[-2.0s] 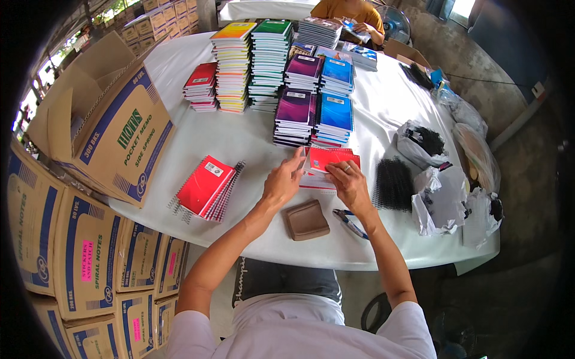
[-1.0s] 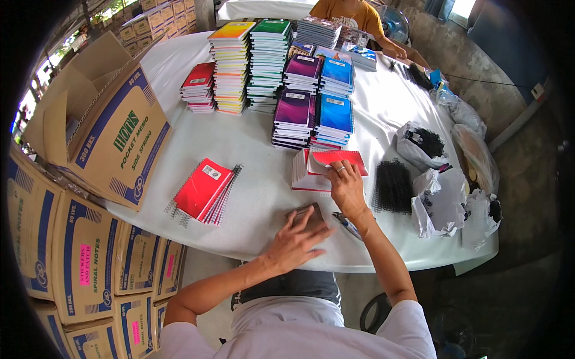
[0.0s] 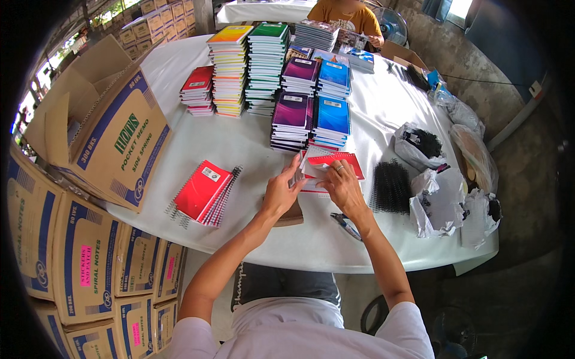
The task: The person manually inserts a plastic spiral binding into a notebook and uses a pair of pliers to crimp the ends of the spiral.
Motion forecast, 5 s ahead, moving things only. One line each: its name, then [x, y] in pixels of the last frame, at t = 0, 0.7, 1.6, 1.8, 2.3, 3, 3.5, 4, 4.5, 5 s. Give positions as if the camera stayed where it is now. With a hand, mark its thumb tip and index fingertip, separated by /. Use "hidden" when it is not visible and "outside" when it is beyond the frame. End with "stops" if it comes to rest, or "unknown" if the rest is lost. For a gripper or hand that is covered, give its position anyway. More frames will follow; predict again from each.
brown pad: [291, 214] [291, 214] [291, 214] [291, 214] [291, 214] [291, 214] [291, 214] [291, 214] [279, 210] [266, 210]
red notebook: [331, 165] [321, 162] [292, 240] [283, 244] [283, 242] [285, 240] [284, 239] [282, 238] [275, 248] [275, 253]
black spiral coil: hidden hidden hidden hidden hidden [350, 214] [329, 236] [327, 239] [322, 252] [308, 259]
left hand: [304, 181]/[297, 153] [311, 172]/[295, 146] [277, 246]/[264, 207] [277, 246]/[246, 206] [297, 249]/[307, 226] [299, 247]/[306, 223] [300, 245]/[305, 223] [301, 243]/[306, 220] [286, 257]/[290, 234] [275, 262]/[278, 244]
right hand: [322, 182]/[328, 176] [330, 171]/[329, 162] [302, 246]/[310, 231] [299, 251]/[301, 237] [370, 181]/[374, 179] [349, 221]/[342, 212] [322, 244]/[321, 235] [325, 243]/[322, 236] [299, 221]/[296, 206] [279, 227]/[281, 207]

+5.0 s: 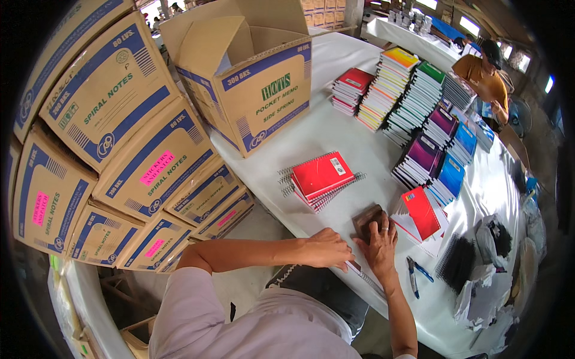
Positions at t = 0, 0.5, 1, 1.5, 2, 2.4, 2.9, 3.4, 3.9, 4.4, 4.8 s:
brown pad: [368, 222] [383, 259] [386, 253] [385, 240] [389, 245] [389, 237] [388, 238] [383, 249] stops
blue-handled pliers: [416, 273] [416, 273] [416, 273] [416, 273] [416, 273] [416, 273] [416, 273] [414, 265] [374, 261] [392, 262] [406, 274]
red notebook: [346, 262] [360, 256] [365, 251] [368, 247] [368, 245] [370, 247] [371, 249] [368, 224] [374, 228] [367, 191] [328, 173]
black spiral coil: [368, 282] [381, 270] [383, 277] [383, 259] [384, 256] [382, 253] [375, 243] [369, 227] [380, 229] [370, 201] hidden
left hand: [341, 269]/[352, 255] [361, 265]/[382, 227] [364, 261]/[388, 218] [365, 254]/[384, 216] [364, 251]/[373, 198] [366, 247]/[366, 193] [361, 240]/[369, 215] [356, 242]/[364, 217] [353, 242]/[374, 218] [342, 208]/[371, 190] [332, 213]/[359, 182]
right hand: [359, 242]/[372, 227] [390, 266]/[384, 252] [392, 266]/[383, 249] [401, 255]/[387, 240] [391, 254]/[380, 241] [395, 244]/[383, 233] [395, 241]/[391, 236] [400, 275]/[415, 257] [364, 270]/[372, 253] [387, 262]/[389, 250] [412, 246]/[420, 234]

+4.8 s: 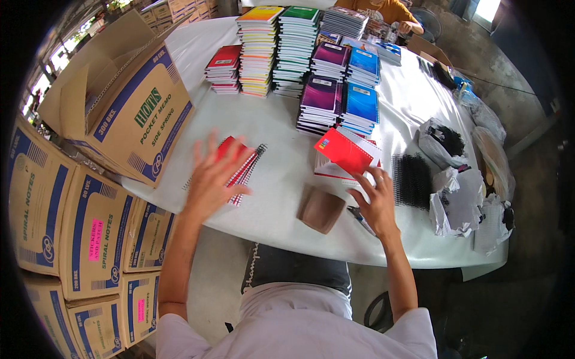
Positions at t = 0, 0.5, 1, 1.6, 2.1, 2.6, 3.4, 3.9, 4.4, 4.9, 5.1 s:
brown pad: [321, 209] [306, 189] [293, 169] [291, 171] [291, 171] [291, 171] [291, 171] [291, 171] [291, 171] [291, 171] [283, 169]
red notebook: [345, 151] [355, 151] [369, 151] [316, 215] [309, 219] [312, 221] [308, 218] [308, 217] [307, 216] [297, 235] [296, 234]
black spiral coil: hidden hidden hidden hidden hidden [394, 176] [348, 218] [357, 219] [353, 218] [346, 247] [340, 246]
left hand: [252, 200]/[260, 158] [316, 222]/[324, 201] [302, 201]/[311, 181] [317, 221]/[296, 176] [327, 229]/[336, 206] [323, 225]/[331, 202] [325, 225]/[330, 199] [324, 222]/[326, 200] [326, 222]/[332, 199] [319, 249]/[326, 232] [317, 252]/[329, 231]
right hand: [352, 191]/[355, 176] [376, 158]/[383, 153] [383, 155]/[388, 158] [324, 225]/[328, 215] [390, 165]/[397, 162] [398, 162]/[403, 159] [345, 224]/[343, 216] [346, 224]/[342, 216] [344, 224]/[343, 213] [330, 201]/[322, 193] [279, 187]/[282, 169]

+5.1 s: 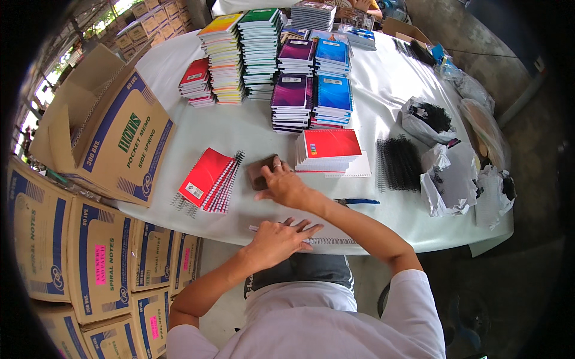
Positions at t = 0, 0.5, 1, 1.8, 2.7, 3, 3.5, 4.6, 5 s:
brown pad: [263, 172] [299, 200] [317, 213] [306, 215] [296, 208] [299, 203] [298, 196] [305, 212] [305, 212]
blue-handled pliers: [356, 203] [356, 203] [356, 203] [356, 203] [356, 203] [356, 203] [356, 203] [300, 226] [304, 229]
red notebook: [282, 235] [280, 238] [288, 225] [284, 226] [286, 219] [287, 220] [287, 220] [281, 194] [280, 198]
black spiral coil: [331, 241] [332, 239] [335, 224] [331, 227] [312, 221] [307, 218] [301, 216] [290, 194] [293, 196]
left hand: [308, 250]/[317, 227] [294, 248]/[300, 222] [297, 230]/[297, 191] [291, 228]/[290, 200] [291, 222]/[262, 172] [291, 220]/[260, 173] [283, 217]/[275, 188] [280, 218]/[276, 188] [282, 216]/[280, 187]
right hand: [265, 190]/[264, 172] [314, 222]/[296, 206] [333, 214]/[318, 212] [319, 216]/[308, 207] [313, 209]/[301, 202] [309, 209]/[300, 204] [309, 200]/[304, 193] [299, 240]/[293, 220] [310, 227]/[300, 221]

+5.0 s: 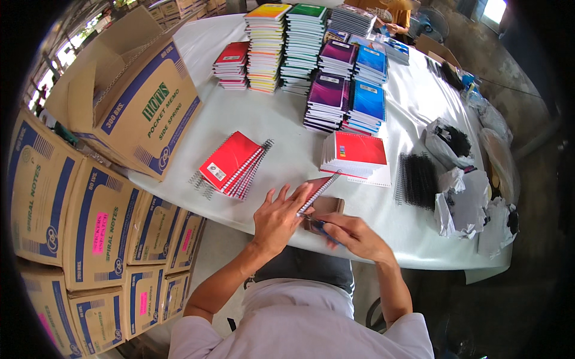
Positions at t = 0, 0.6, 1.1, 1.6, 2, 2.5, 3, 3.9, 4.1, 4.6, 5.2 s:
brown pad: [327, 210] [327, 210] [327, 210] [327, 210] [327, 210] [309, 196] [292, 184] [285, 182] stops
blue-handled pliers: [323, 227] [373, 209] stops
red notebook: [311, 192] [243, 155] [227, 162] stops
left hand: [302, 211]/[307, 182] [215, 135]/[227, 121] [231, 152]/[227, 135] [226, 146]/[225, 152] [233, 154]/[230, 128] [314, 228]/[326, 214] [296, 211]/[308, 194] [314, 185]/[324, 169] [314, 183]/[325, 168] [320, 170]/[327, 153] [319, 166]/[328, 150]
right hand: [330, 226]/[320, 218] [257, 175]/[247, 153] [268, 168]/[268, 161] [249, 182]/[254, 175] [341, 167]/[327, 153] [345, 164]/[334, 152] [347, 159]/[336, 147] [343, 158]/[335, 157] [343, 159]/[336, 156] [346, 158]/[336, 152] [345, 161]/[336, 150]

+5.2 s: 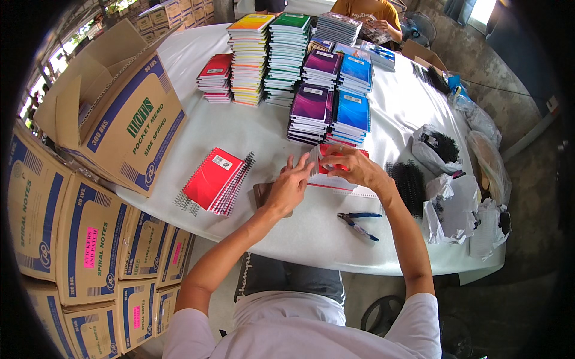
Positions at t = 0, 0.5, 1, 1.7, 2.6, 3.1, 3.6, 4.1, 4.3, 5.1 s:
brown pad: [266, 197] [266, 197] [266, 197] [266, 197] [266, 197] [266, 197] [266, 197] [264, 193] [262, 195] [316, 222]
red notebook: [342, 161] [352, 137] [318, 214] [307, 228] [303, 230] [301, 230] [296, 232] [284, 248] [283, 252] [289, 233]
black spiral coil: hidden hidden hidden hidden [343, 228] [344, 229] [352, 234] [335, 260] [332, 267] [322, 237]
left hand: [305, 179]/[313, 163] [323, 177]/[319, 159] [291, 215]/[296, 175] [321, 236]/[325, 203] [320, 237]/[321, 209] [319, 239]/[319, 209] [321, 240]/[331, 213] [304, 259]/[317, 242] [306, 264]/[319, 244] [302, 242]/[304, 193]
right hand: [330, 173]/[321, 163] [350, 156]/[352, 139] [336, 218]/[349, 199] [324, 236]/[323, 220] [340, 231]/[336, 223] [341, 229]/[334, 223] [341, 236]/[335, 228] [272, 213]/[274, 192] [261, 218]/[260, 189] [332, 237]/[313, 224]

